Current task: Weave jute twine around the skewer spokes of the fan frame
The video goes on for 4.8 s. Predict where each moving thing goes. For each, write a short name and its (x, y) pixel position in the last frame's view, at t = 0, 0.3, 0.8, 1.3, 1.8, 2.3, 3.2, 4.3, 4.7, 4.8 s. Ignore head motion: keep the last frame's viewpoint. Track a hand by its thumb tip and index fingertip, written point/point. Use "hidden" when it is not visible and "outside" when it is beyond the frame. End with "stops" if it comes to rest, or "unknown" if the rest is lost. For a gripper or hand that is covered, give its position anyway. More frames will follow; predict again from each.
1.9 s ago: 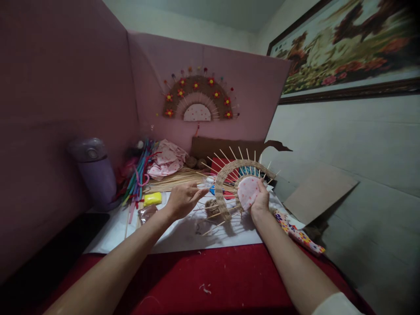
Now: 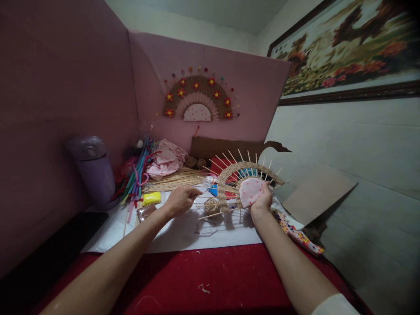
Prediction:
left hand: (196, 195)/(204, 194) (191, 193)/(199, 190) (202, 192)/(202, 194) (210, 200)/(208, 205) (214, 206)/(211, 212) (215, 210)/(219, 205) (209, 206)/(212, 203) (200, 196)/(208, 193) (202, 199)/(210, 196) (206, 205)/(214, 200)
right hand: (267, 181)/(257, 181) (268, 181)/(258, 181) (271, 182)/(261, 181) (274, 182)/(263, 182) (276, 183)/(263, 181) (273, 185)/(258, 180) (252, 179)/(251, 180) stops

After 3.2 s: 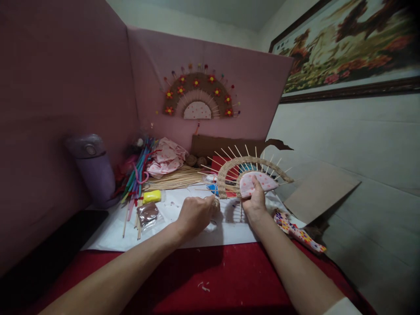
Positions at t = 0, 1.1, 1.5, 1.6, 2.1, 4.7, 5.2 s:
left hand: (209, 204)/(212, 201) (200, 195)/(208, 191) (201, 197)/(210, 194) (206, 203)/(214, 198) (221, 210)/(225, 210) (219, 212)/(218, 219) (221, 212)/(221, 218)

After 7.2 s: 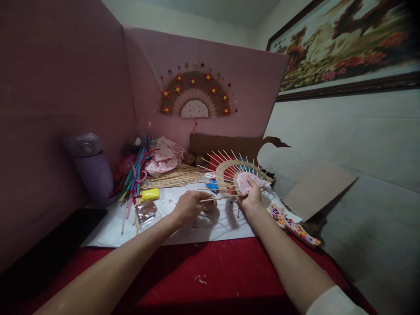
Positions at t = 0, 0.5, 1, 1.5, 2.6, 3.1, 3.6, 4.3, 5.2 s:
left hand: (211, 200)/(214, 199) (210, 198)/(211, 200) (210, 197)/(211, 199) (208, 198)/(208, 199) (208, 200)/(209, 201) (208, 200)/(211, 201) (209, 201)/(211, 200) (208, 201)/(211, 201) (203, 190)/(201, 191)

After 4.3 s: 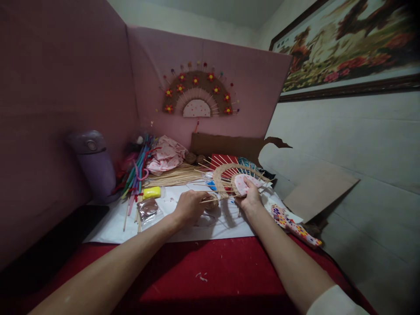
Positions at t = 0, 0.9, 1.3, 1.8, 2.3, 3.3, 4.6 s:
ball of jute twine: (210, 202) (208, 201) (206, 198) (203, 198) stops
left hand: (209, 200)/(212, 200) (204, 189)/(202, 190) (197, 182)/(198, 183) (197, 182)/(195, 185) (196, 181)/(193, 184) (200, 187)/(198, 191) (196, 182)/(191, 185)

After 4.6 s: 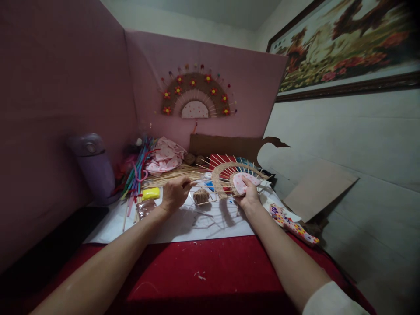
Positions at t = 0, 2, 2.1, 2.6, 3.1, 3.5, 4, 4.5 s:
woven skewer fan frame with pink centre: (239, 178) (224, 177) (223, 177) (221, 170) (233, 165) (241, 166) (245, 167) (245, 164)
right hand: (240, 177)/(238, 175) (231, 177)/(227, 175) (230, 177)/(225, 176) (231, 175)/(219, 176) (242, 172)/(232, 168) (251, 172)/(242, 170) stops

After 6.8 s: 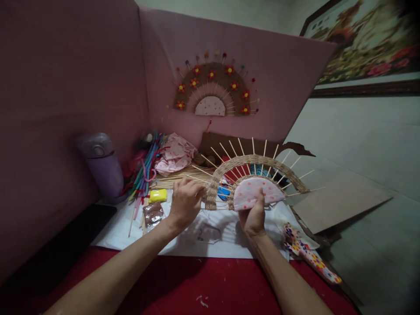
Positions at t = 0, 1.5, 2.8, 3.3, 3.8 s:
woven skewer fan frame with pink centre: (255, 179) (250, 179) (212, 212) (187, 215) (187, 217)
left hand: (205, 190)/(207, 192) (202, 191)/(201, 197) (199, 180)/(201, 186) (191, 184)/(189, 186) (190, 186)/(187, 188)

